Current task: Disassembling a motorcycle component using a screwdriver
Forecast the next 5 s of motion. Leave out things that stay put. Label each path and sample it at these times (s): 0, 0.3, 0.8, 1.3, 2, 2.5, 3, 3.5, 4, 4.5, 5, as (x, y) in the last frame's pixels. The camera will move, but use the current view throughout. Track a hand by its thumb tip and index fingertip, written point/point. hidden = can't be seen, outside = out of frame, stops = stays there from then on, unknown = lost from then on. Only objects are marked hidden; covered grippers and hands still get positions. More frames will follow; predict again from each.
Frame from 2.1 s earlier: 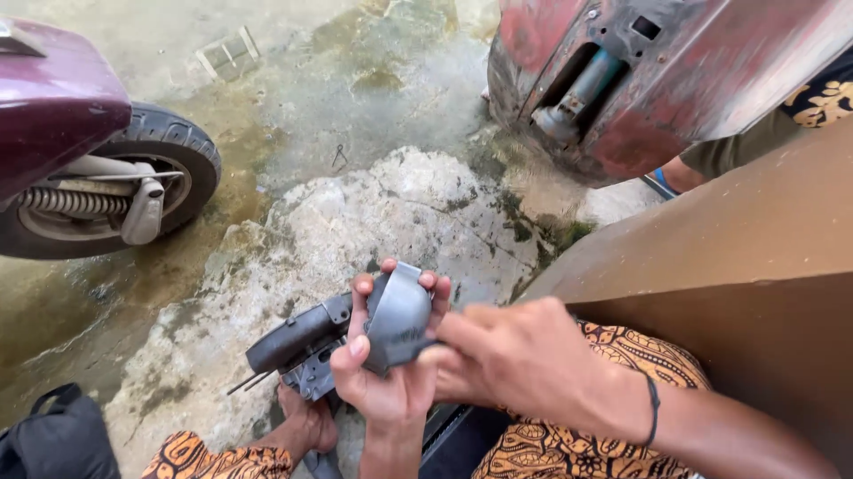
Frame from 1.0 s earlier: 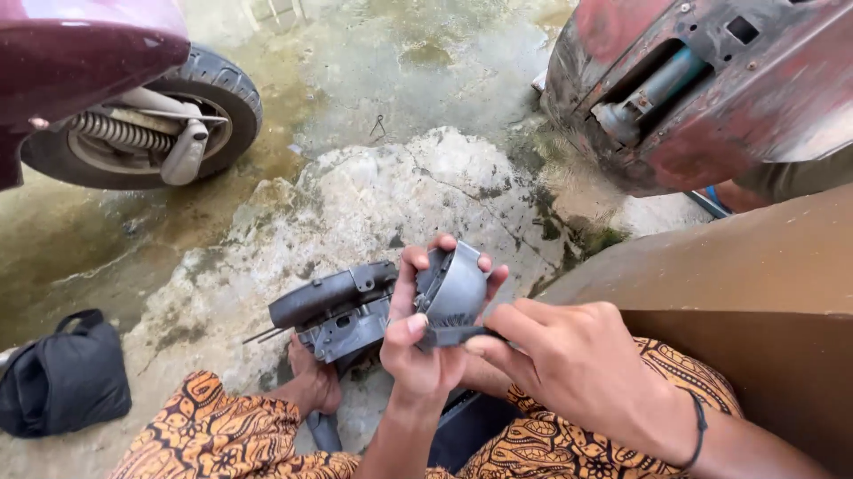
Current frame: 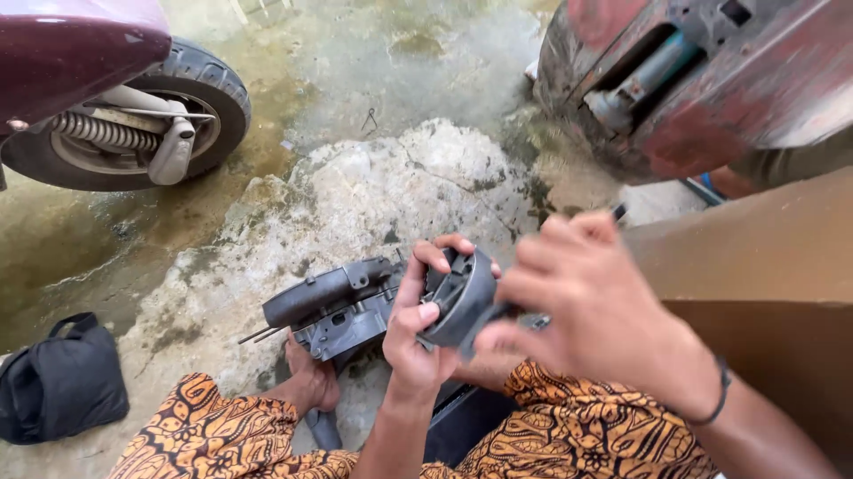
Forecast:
gray rounded metal housing: (457, 298) (461, 296) (462, 298) (460, 296) (449, 294) (477, 320) (476, 319) (485, 320) (481, 322) (479, 324) (483, 331)
black cleaning brush: (507, 309) (516, 302) (531, 291) (532, 288) (532, 257) (523, 281) (529, 284) (535, 281) (532, 287) stops
left hand: (434, 309)/(443, 272) (437, 317)/(449, 276) (439, 319)/(451, 280) (442, 321)/(450, 280) (437, 325)/(440, 228) (432, 328)/(495, 236) (449, 339)/(504, 237) (461, 346)/(517, 244) (463, 347)/(514, 244) (467, 351)/(513, 245) (467, 354)/(518, 261)
right hand: (484, 334)/(528, 292) (481, 343)/(516, 289) (490, 338)/(531, 290) (489, 340)/(533, 291) (521, 271)/(531, 257) (491, 294)/(527, 280) (495, 306)/(535, 278) (504, 311)/(546, 277) (500, 315)/(544, 283) (497, 318)/(545, 292) (502, 317)/(538, 288)

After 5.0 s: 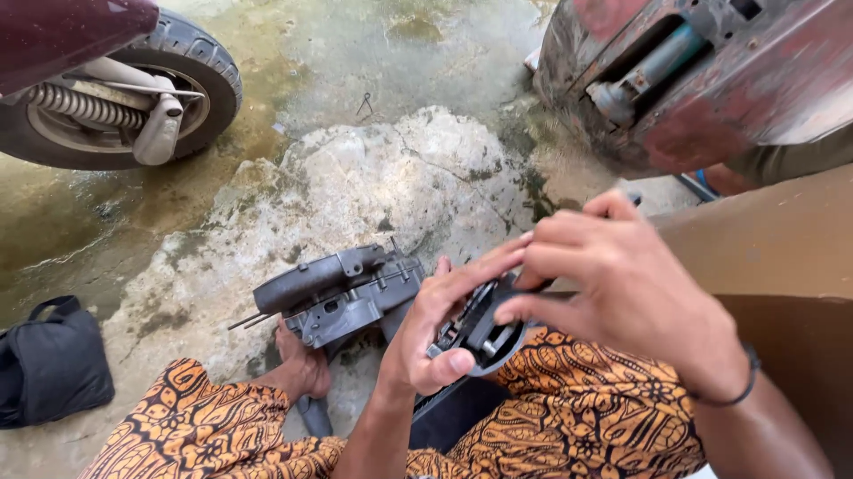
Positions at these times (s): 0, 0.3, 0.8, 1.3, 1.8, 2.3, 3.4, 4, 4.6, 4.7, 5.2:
gray rounded metal housing: (485, 326) (479, 315) (442, 280) (450, 255) (501, 229) (504, 233) (486, 273) (449, 267) (457, 274) (449, 272) (434, 297)
black cleaning brush: (536, 283) (531, 275) (532, 237) (513, 276) (580, 244) (580, 246) (553, 261) (544, 274) (538, 288) (551, 295) (496, 322)
left hand: (469, 350)/(522, 254) (461, 344)/(511, 237) (418, 312)/(434, 203) (395, 294)/(393, 199) (471, 268)/(456, 207) (463, 269)/(473, 227) (445, 246)/(491, 233) (401, 250)/(439, 214) (405, 258)/(441, 221) (400, 260)/(438, 223) (382, 285)/(420, 241)
right hand: (502, 311)/(541, 282) (498, 297)/(540, 277) (505, 270)/(508, 252) (483, 295)/(470, 224) (532, 240)/(523, 188) (538, 241)/(528, 195) (523, 284)/(503, 231) (513, 287)/(538, 273) (497, 312)/(537, 288) (502, 322)/(545, 299) (463, 344)/(508, 321)

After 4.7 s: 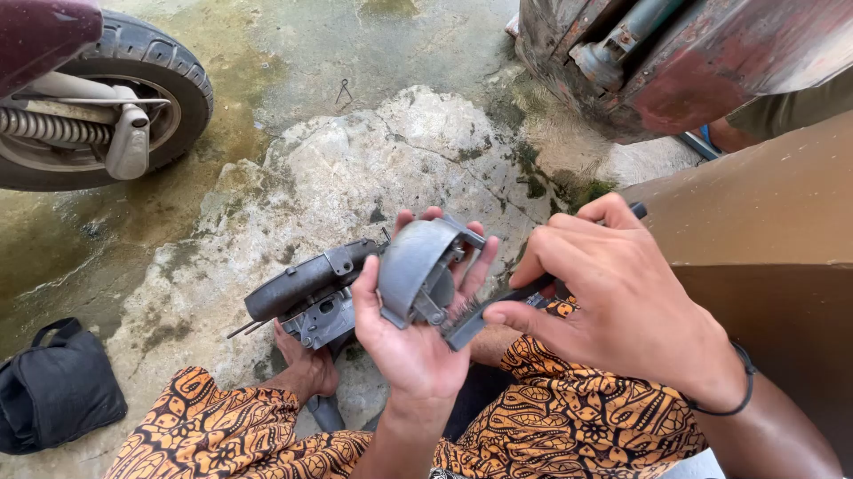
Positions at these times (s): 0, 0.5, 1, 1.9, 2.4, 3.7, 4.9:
gray rounded metal housing: (426, 270) (412, 298) (337, 356) (258, 316) (242, 321) (341, 163) (333, 215)
black cleaning brush: (533, 287) (477, 321) (422, 351) (319, 278) (300, 317) (406, 170) (401, 198)
left hand: (374, 262)/(410, 219) (356, 291)/(392, 241) (264, 370)/(323, 293) (189, 317)/(269, 278) (168, 329)/(244, 289) (286, 145)/(332, 138) (295, 194)/(326, 165)
right hand: (482, 321)/(527, 291) (443, 348)/(491, 318) (383, 383)/(418, 337) (284, 326)/(318, 294) (266, 328)/(288, 304) (371, 180)/(414, 168) (377, 222)/(410, 202)

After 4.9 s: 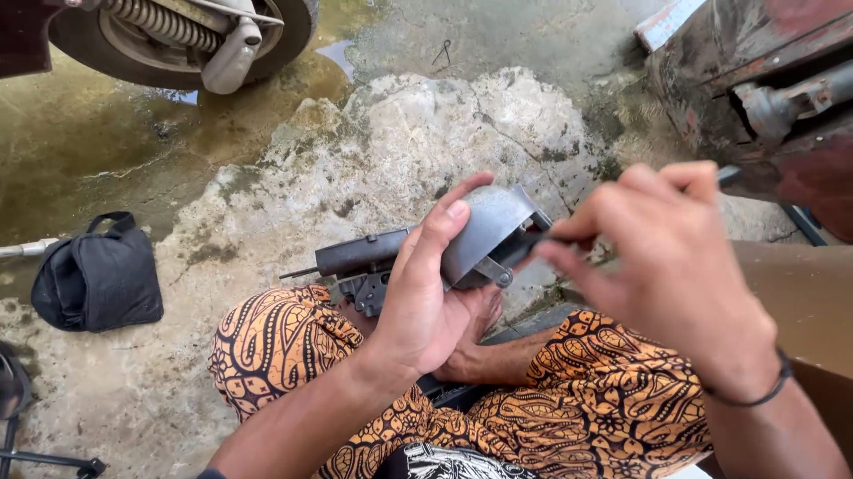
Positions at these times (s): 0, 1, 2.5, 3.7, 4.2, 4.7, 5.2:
black cleaning brush: (566, 238) (574, 238) (546, 251) (527, 272) (544, 264) (563, 249) (585, 242)
right hand: (530, 255)/(575, 245) (535, 269)/(577, 249) (518, 274)/(556, 256) (517, 277)/(557, 267) (523, 277)/(570, 263) (528, 266)/(581, 262) (530, 266)/(569, 255)

